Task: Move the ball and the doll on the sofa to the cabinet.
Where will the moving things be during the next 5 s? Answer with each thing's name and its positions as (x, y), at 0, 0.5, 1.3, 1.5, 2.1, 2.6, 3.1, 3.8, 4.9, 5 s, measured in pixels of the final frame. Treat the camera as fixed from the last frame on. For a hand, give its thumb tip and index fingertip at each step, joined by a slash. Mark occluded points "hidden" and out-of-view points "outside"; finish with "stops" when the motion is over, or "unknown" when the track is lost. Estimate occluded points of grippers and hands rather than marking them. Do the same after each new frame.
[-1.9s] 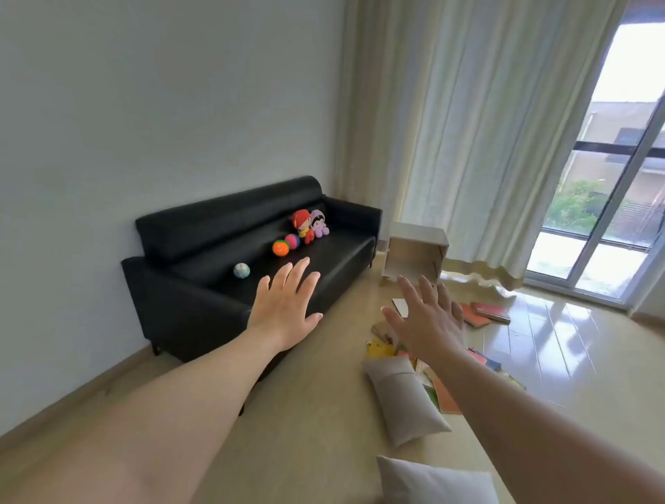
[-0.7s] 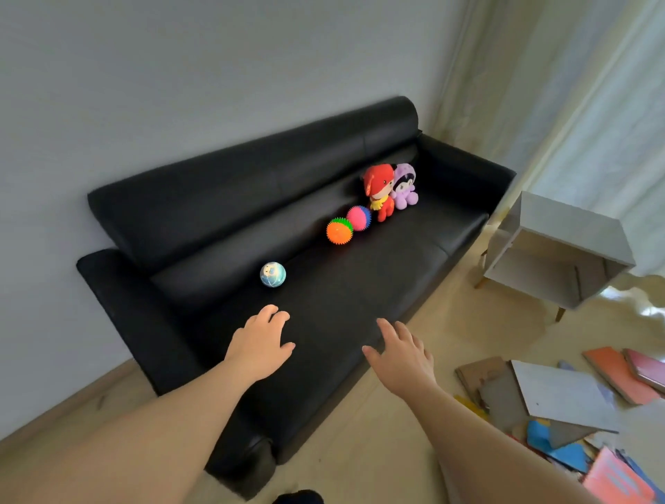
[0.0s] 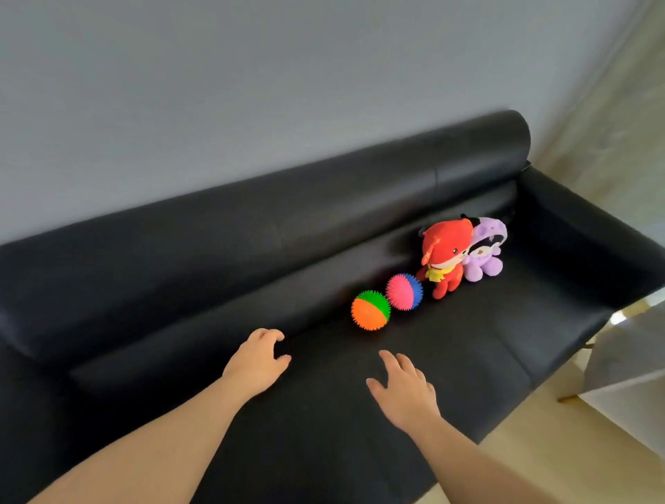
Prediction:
small light-blue patterned ball: (253, 370) (253, 370) (266, 360) (270, 360) (272, 370) (300, 344) (611, 469) hidden hidden hidden
green and orange spiky ball: (371, 310) (371, 310) (329, 335) (327, 334) (330, 345) (376, 345) outside hidden hidden hidden
left hand: (289, 351)/(283, 331) (300, 319)/(291, 313) (279, 357)/(257, 342) (280, 361)/(258, 339) (288, 372)/(256, 355) (314, 337)/(287, 330) (656, 472)/(619, 470) unknown
right hand: (368, 375)/(382, 345) (370, 315)/(375, 299) (323, 326)/(335, 301) (313, 334)/(326, 303) (319, 344)/(334, 317) (370, 333)/(397, 325) outside unknown

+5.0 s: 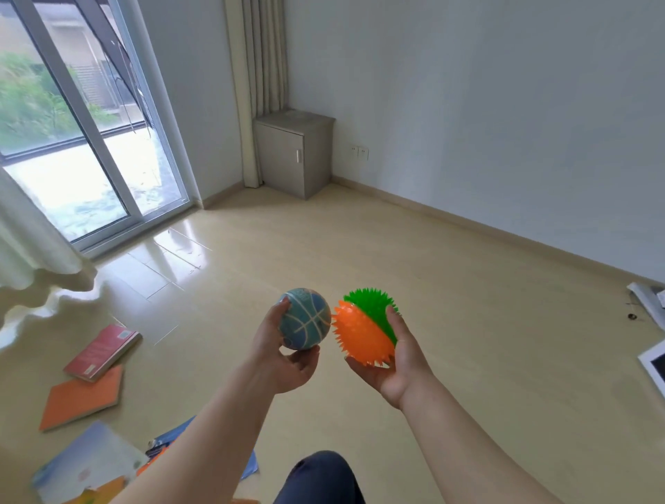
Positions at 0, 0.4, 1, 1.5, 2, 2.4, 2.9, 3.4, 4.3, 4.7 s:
small light-blue patterned ball: (304, 318) (314, 214) (311, 144) (303, 120) (297, 98) (294, 97) (291, 104) (290, 111) stops
green and orange spiky ball: (366, 326) (356, 220) (338, 148) (324, 120) (315, 103) (311, 98) (308, 107) stops
left hand: (296, 296)/(304, 329) (309, 192)/(314, 221) (311, 125)/(310, 148) (303, 102)/(304, 122) (297, 86)/(298, 97) (294, 85)/(295, 96) (293, 93)/(288, 101) (294, 101)/(285, 107) (291, 104)/(288, 107) (286, 95)/(286, 98)
right hand: (379, 304)/(372, 323) (363, 194)/(357, 211) (342, 126)/(337, 138) (327, 102)/(325, 111) (316, 87)/(313, 95) (311, 81)/(312, 93) (305, 92)/(310, 100) (301, 94)/(310, 103) (305, 97)/(306, 97) (301, 92)/(302, 91)

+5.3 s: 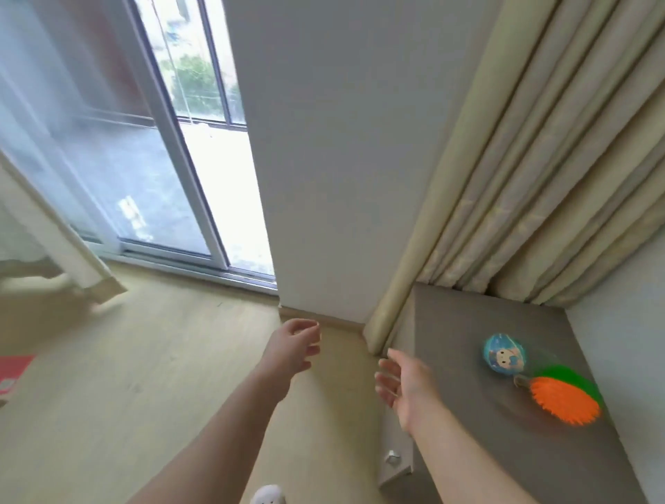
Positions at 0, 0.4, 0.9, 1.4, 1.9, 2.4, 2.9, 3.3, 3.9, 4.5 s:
left hand: (318, 328)/(322, 326) outside outside outside outside outside outside outside outside outside
right hand: (385, 354)/(387, 357) (89, 382)/(86, 386) outside outside outside outside outside outside outside outside

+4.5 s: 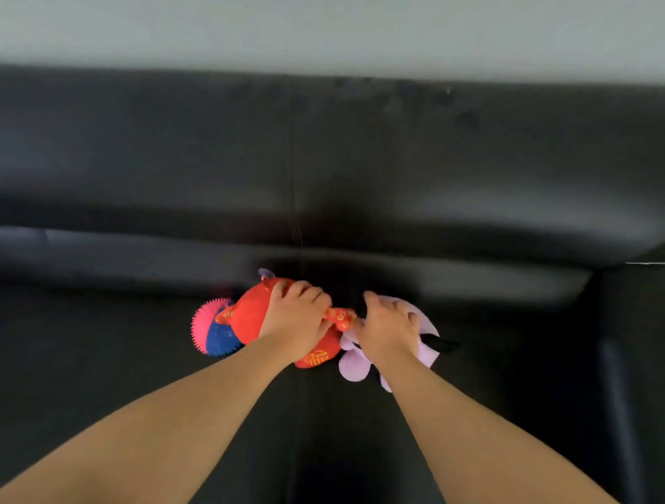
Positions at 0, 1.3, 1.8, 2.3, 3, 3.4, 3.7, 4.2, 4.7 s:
red plush dog: (279, 320) outside hidden hidden hidden hidden hidden hidden hidden
purple plush doll: (393, 341) outside hidden hidden hidden hidden hidden hidden hidden
left hand: (336, 314)/(329, 297) outside unknown

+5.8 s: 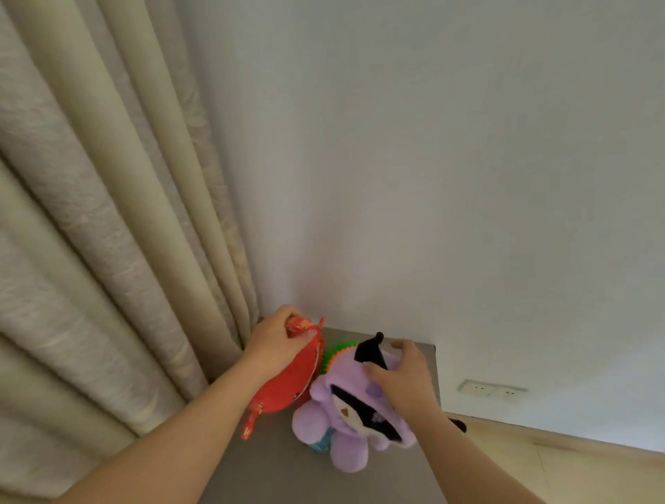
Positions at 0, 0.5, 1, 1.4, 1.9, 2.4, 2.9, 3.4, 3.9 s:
red plush dog: (290, 372) (293, 351) (289, 338) (287, 332) (300, 328) (300, 312) (301, 308) stops
purple plush doll: (359, 405) (359, 397) (363, 411) (405, 392) (422, 341) (396, 338) (387, 334) (377, 328) (372, 329)
left hand: (313, 331)/(304, 322) (316, 363)/(286, 310) (291, 342)/(275, 297) (294, 325)/(285, 284) (288, 318)/(292, 281) (286, 325)/(304, 284) (283, 334)/(294, 286) (287, 345)/(291, 298) (298, 323)/(288, 282)
right hand: (366, 362)/(381, 348) (354, 372)/(375, 336) (383, 389)/(391, 376) (429, 329)/(422, 340) (434, 319)/(423, 317) (391, 331)/(397, 318) (382, 344)/(401, 308) (387, 335)/(382, 304) (391, 333)/(390, 306)

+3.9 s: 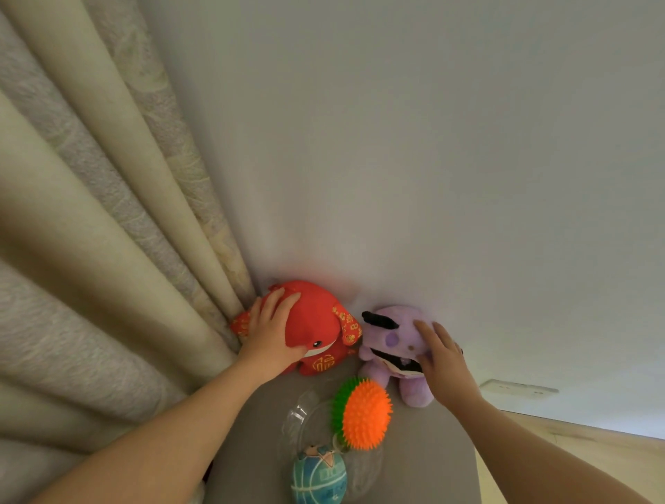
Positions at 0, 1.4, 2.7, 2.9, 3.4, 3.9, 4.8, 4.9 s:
red plush dog: (308, 326) (306, 371) hidden hidden hidden hidden hidden hidden
purple plush doll: (399, 349) (421, 392) hidden hidden hidden hidden hidden hidden
left hand: (309, 341)/(295, 289) outside unknown
right hand: (422, 353)/(420, 318) outside unknown

